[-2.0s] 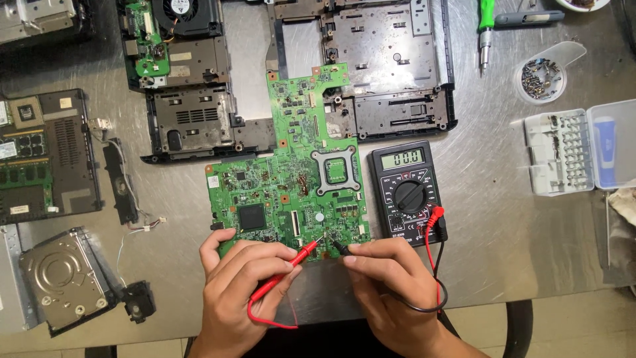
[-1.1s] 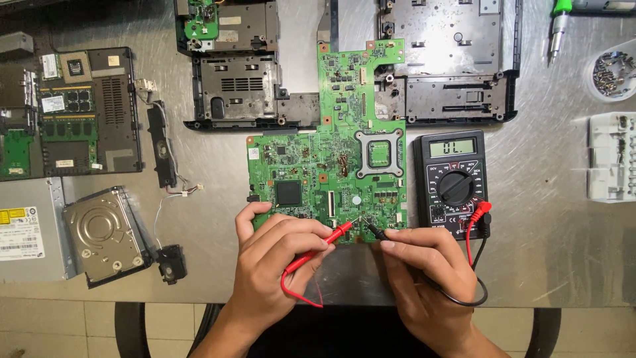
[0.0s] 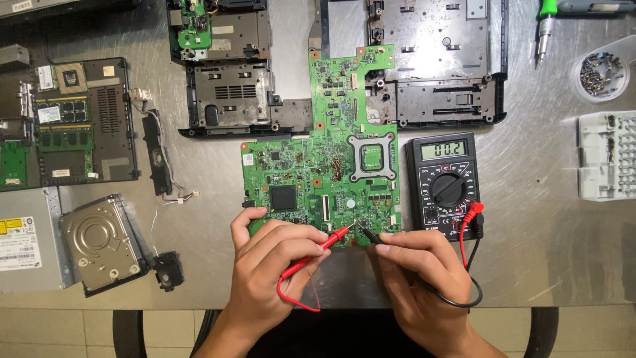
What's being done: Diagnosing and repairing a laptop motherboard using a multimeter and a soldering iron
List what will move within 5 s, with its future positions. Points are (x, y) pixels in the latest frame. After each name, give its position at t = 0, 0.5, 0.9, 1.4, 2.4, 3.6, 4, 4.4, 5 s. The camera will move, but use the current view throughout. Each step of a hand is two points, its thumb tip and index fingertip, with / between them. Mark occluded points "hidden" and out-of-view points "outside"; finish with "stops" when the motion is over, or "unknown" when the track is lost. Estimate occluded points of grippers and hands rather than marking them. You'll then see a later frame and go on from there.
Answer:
red multimeter probe: (317, 251) (317, 251) (318, 250) (298, 261) outside (552, 158) (534, 144) (530, 125) (515, 128)
black multimeter probe: (377, 241) (377, 241) (379, 242) (462, 265) (582, 246) (629, 189) (557, 152) (554, 134) (554, 134)
black digital multimeter: (446, 187) (446, 187) (446, 187) (446, 187) (524, 196) (526, 191) stops
left hand: (326, 249)/(321, 253) (326, 249)/(322, 253) (325, 249)/(319, 252) (307, 266)/(293, 267) outside (587, 135)/(601, 145) (561, 129)/(571, 121) (514, 119)/(546, 118) (366, 195)/(371, 172)
right hand: (382, 258)/(382, 250) (380, 257)/(380, 249) (385, 258)/(385, 251) (463, 274)/(453, 281) (563, 241)/(563, 211) (616, 162)/outside (565, 143)/(572, 143) outside unknown

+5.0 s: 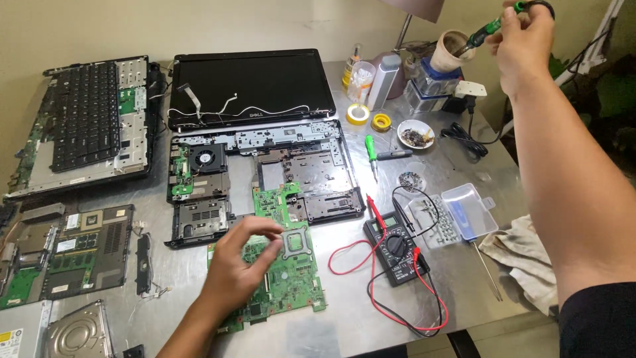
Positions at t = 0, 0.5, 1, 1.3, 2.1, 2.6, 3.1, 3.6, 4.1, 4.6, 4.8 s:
green-handled soldering iron: (487, 32) (501, 106) (461, 130) (457, 129) (452, 131) (454, 131) (452, 131) (457, 131) (412, 166) (374, 196) (359, 208)
left hand: (282, 246)/(283, 232) (243, 216)/(242, 201) (239, 218)/(237, 210) (248, 225)/(246, 218) (250, 228)/(247, 222) (250, 231)/(249, 224) (251, 231)/(248, 225) (253, 233)/(250, 226) (248, 225)/(246, 219) (253, 234)/(245, 218) (266, 248)/(254, 221)
right hand: (511, 10)/(515, 3) (546, 96)/(543, 96) (485, 132)/(489, 135) (482, 133)/(486, 136) (477, 135)/(481, 135) (479, 136)/(482, 136) (478, 135)/(481, 137) (486, 139)/(489, 138) unknown

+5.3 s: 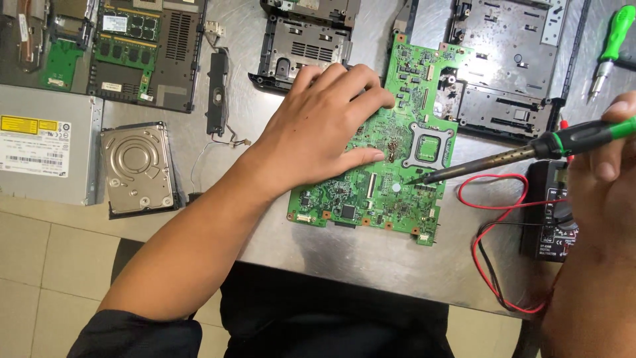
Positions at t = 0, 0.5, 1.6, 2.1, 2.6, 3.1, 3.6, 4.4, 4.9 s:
green laptop motherboard: (379, 165) (379, 165) (382, 158) (363, 176) (347, 175) (333, 192) (343, 215) (371, 202) (379, 206)
green-handled soldering iron: (564, 142) (563, 134) (596, 140) (588, 131) (582, 125) (601, 129) (596, 141) (571, 135) (573, 143)
left hand: (380, 161)/(386, 106) (388, 149)/(380, 91) (396, 144)/(380, 118) (378, 142)/(379, 125) (316, 128)/(318, 123) (278, 192)/(278, 191) (288, 225)/(289, 225) (313, 236)/(295, 212) (322, 260)/(308, 216)
right hand: outside/(613, 115) outside/(614, 115) outside unknown

